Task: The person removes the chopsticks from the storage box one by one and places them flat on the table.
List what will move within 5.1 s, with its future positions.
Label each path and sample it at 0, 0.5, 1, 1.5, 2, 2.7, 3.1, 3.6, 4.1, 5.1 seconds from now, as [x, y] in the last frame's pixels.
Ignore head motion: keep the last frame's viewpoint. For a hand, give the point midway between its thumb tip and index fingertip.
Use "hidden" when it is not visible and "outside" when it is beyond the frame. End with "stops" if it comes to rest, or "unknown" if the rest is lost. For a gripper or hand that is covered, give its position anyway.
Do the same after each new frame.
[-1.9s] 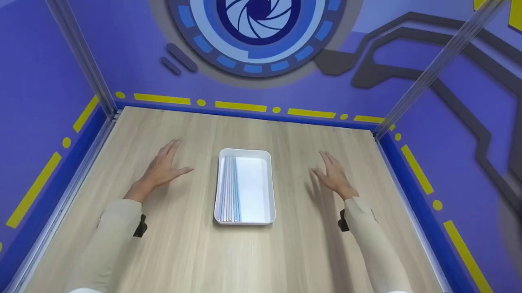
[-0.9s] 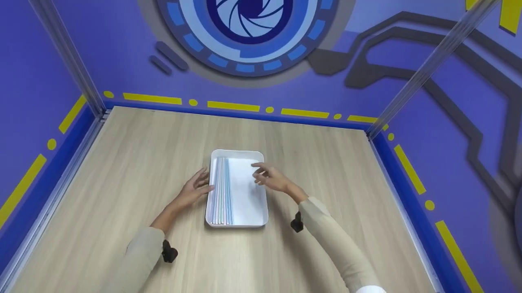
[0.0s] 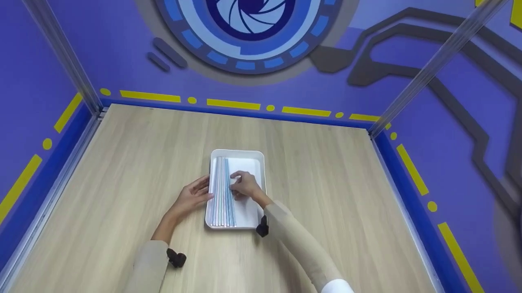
light teal chopstick: [230, 192] [233, 192] [237, 192] [242, 187] [252, 181] [272, 178] [279, 181] [277, 189] stops
right hand: [233, 186] [236, 186] [238, 183] [244, 176] [254, 172] [274, 169] [281, 174] [280, 181] stops

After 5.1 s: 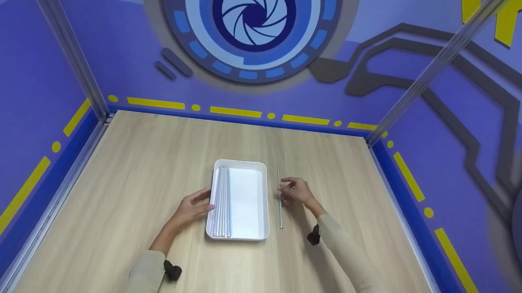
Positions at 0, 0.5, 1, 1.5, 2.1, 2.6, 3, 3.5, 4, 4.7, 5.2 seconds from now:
light teal chopstick: [229, 202] [229, 202] [229, 202] [229, 202] [238, 202] [238, 203] [240, 202] [248, 195] [254, 191] [268, 190] [277, 191]
right hand: [282, 187] [265, 181] [235, 192] [232, 196] [237, 196] [238, 197] [241, 193] [249, 186] [255, 183] [269, 182] [279, 184]

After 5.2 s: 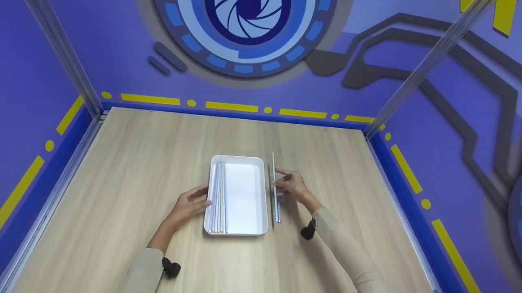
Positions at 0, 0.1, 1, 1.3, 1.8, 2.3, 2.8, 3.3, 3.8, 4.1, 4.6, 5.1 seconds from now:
light teal chopstick: [275, 186] [279, 188] [285, 193] stops
light blue chopstick: [224, 197] [224, 197] [224, 197] [224, 197] [224, 197] [224, 197] [224, 197] [224, 197] [233, 199] [235, 199] [237, 196] [246, 190]
right hand: [276, 179] [280, 180] [286, 185] [284, 185] [286, 185] [271, 180] [241, 189] [230, 192] [233, 197] [235, 197] [237, 192] [245, 184]

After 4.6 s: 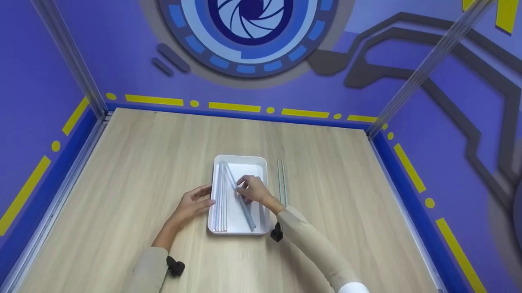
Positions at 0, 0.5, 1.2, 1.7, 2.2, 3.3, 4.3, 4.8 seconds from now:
light blue chopstick: [240, 195] [250, 189] [272, 183] [290, 187] stops
right hand: [240, 191] [248, 183] [273, 179] [292, 181] [294, 187] [293, 185] [247, 185] [231, 193]

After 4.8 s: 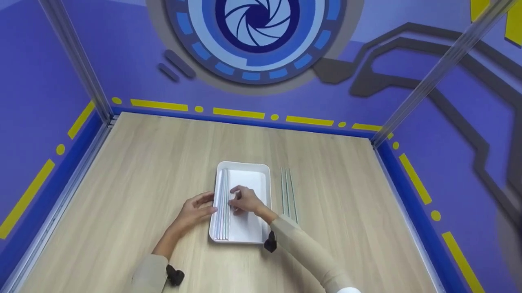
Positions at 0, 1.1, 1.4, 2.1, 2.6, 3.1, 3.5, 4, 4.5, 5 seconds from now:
pink chopstick: [228, 204] [234, 205] [237, 205] [245, 199] [266, 193] [290, 194] [300, 198] stops
right hand: [233, 200] [236, 203] [239, 202] [246, 192] [266, 186] [291, 186] [301, 192] stops

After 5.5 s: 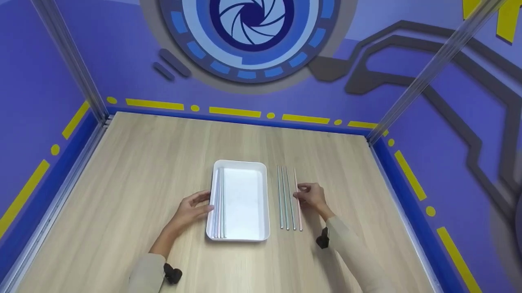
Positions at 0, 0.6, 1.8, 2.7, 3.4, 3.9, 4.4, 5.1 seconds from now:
pale green chopstick: [223, 203] [223, 203] [223, 203] [236, 202] [245, 193] [257, 189] [269, 190] [292, 190]
right hand: [299, 192] [278, 178] [228, 197] [236, 196] [244, 187] [256, 183] [269, 183] [293, 185]

